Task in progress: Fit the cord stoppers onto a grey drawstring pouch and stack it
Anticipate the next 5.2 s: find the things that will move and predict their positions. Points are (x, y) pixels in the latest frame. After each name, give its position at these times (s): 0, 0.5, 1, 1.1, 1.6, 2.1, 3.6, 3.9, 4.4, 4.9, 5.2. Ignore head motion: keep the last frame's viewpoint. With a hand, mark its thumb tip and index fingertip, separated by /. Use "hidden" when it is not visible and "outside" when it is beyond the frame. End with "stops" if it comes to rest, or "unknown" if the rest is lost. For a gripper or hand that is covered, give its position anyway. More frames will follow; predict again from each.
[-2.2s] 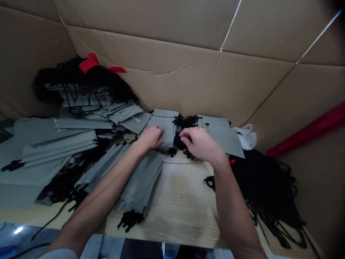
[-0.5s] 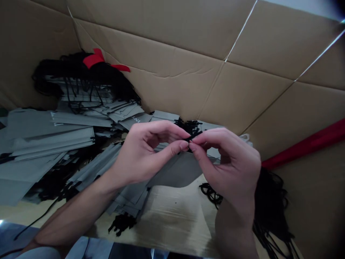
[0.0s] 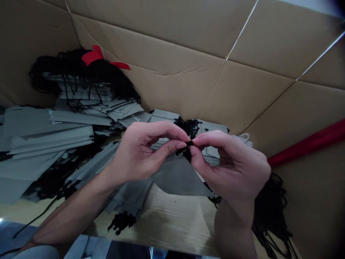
grey drawstring pouch with black cords: (178, 174) (183, 193) (186, 205) (187, 206) (186, 195) (183, 213) (180, 208) (166, 210) (169, 199) (178, 204) (179, 203)
left hand: (189, 145)/(190, 145) (176, 153)/(180, 155) (178, 154)/(181, 158) (177, 154)/(182, 159) (182, 153)/(185, 154) (186, 162)/(185, 162) (186, 156)/(187, 164) (192, 162)/(192, 164) (185, 152)/(188, 158) (191, 162)/(189, 160) (192, 166)/(189, 163)
right hand: (194, 147)/(193, 147) (189, 151)/(185, 154) (191, 155)/(190, 156) (189, 157)/(188, 156) (192, 152)/(191, 151) (196, 157)/(198, 157) (198, 156)/(199, 154) (201, 154)/(201, 153) (200, 154)/(201, 151) stops

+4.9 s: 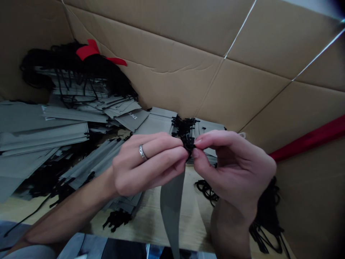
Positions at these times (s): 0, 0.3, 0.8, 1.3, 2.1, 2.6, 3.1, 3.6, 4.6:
grey drawstring pouch with black cords: (172, 201) (173, 200) (162, 208) (156, 177) (138, 192) (136, 194) (136, 192) (138, 194) (126, 204)
left hand: (186, 159)/(185, 157) (187, 163)/(184, 161) (189, 162)/(186, 168) (180, 157)/(182, 163) (176, 157)/(169, 167) (174, 156)/(155, 170) (176, 154)/(162, 167) (176, 154)/(168, 165) (173, 159)/(158, 171)
right hand: (194, 151)/(197, 148) (195, 150)/(197, 148) (198, 150)/(203, 151) (184, 162)/(187, 159) (177, 162)/(181, 158) (178, 170)/(183, 147) (189, 145)/(190, 148) (180, 169)/(187, 137) (186, 159)/(186, 164)

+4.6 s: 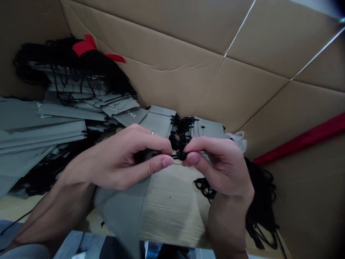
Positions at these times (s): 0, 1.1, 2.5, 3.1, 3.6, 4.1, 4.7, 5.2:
grey drawstring pouch with black cords: (124, 201) (175, 196) (142, 213) (175, 224) (173, 219) (134, 203) (170, 160) (167, 167)
left hand: (172, 158)/(156, 169) (165, 159)/(170, 163) (166, 158)/(153, 175) (165, 164)/(155, 184) (162, 153)/(159, 179) (165, 154)/(158, 173) (167, 143)/(175, 141) (180, 140)/(182, 137)
right hand: (185, 157)/(185, 162) (175, 163)/(176, 165) (173, 162)/(176, 166) (184, 170)/(186, 182) (185, 180)/(185, 166) unknown

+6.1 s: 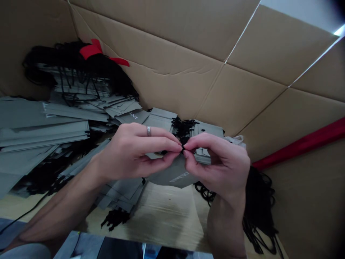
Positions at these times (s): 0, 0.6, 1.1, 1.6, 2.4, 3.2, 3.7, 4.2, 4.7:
grey drawstring pouch with black cords: (172, 167) (177, 175) (176, 180) (180, 174) (179, 178) (179, 185) (177, 192) (173, 195) (174, 184)
left hand: (176, 152)/(180, 155) (174, 159)/(177, 162) (179, 165)/(177, 170) (177, 161)/(177, 160) (181, 168)/(185, 165) (180, 156)/(179, 154) (185, 159)/(187, 158) (187, 158)/(183, 165) (187, 161)/(188, 165)
right hand: (188, 151)/(186, 153) (188, 156)/(184, 159) (187, 163)/(188, 161) (192, 152)/(187, 153) (190, 158)/(192, 157) (192, 151)/(186, 153) (195, 155)/(195, 154) (195, 158)/(195, 163) (199, 155)/(202, 156)

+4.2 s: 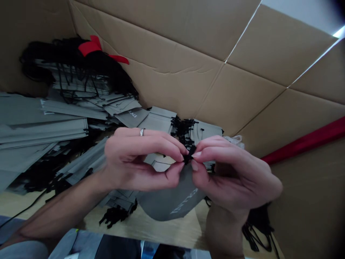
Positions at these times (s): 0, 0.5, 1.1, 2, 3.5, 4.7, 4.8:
grey drawstring pouch with black cords: (171, 193) (172, 182) (166, 185) (173, 173) (177, 188) (162, 182) (165, 177)
left hand: (186, 157)/(181, 163) (185, 159)/(187, 163) (193, 159)/(189, 157) (176, 144)/(184, 154) (181, 156)/(185, 160) (170, 158)/(176, 167) (172, 158)/(176, 165)
right hand: (193, 156)/(193, 161) (197, 154)/(200, 155) (197, 150)/(199, 153) (192, 148)/(195, 146) (192, 153)/(191, 153) (187, 165)/(191, 155) (186, 165)/(192, 150)

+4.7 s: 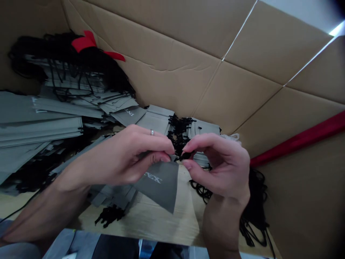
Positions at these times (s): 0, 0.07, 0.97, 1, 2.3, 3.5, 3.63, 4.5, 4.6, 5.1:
grey drawstring pouch with black cords: (156, 180) (159, 175) (157, 178) (157, 180) (135, 217) (163, 173) (168, 185) (159, 155) (156, 154) (153, 172)
left hand: (165, 156)/(171, 165) (167, 155)/(171, 163) (182, 160)/(183, 151) (183, 159)/(183, 152) unknown
right hand: (182, 162)/(186, 152) (181, 163)/(187, 148) (188, 151)/(192, 148) (188, 153)/(190, 147) (186, 170)/(191, 169) (161, 156)/(172, 170) (160, 158)/(171, 172) (167, 147)/(168, 143) (169, 146)/(168, 143) (172, 152)/(171, 149)

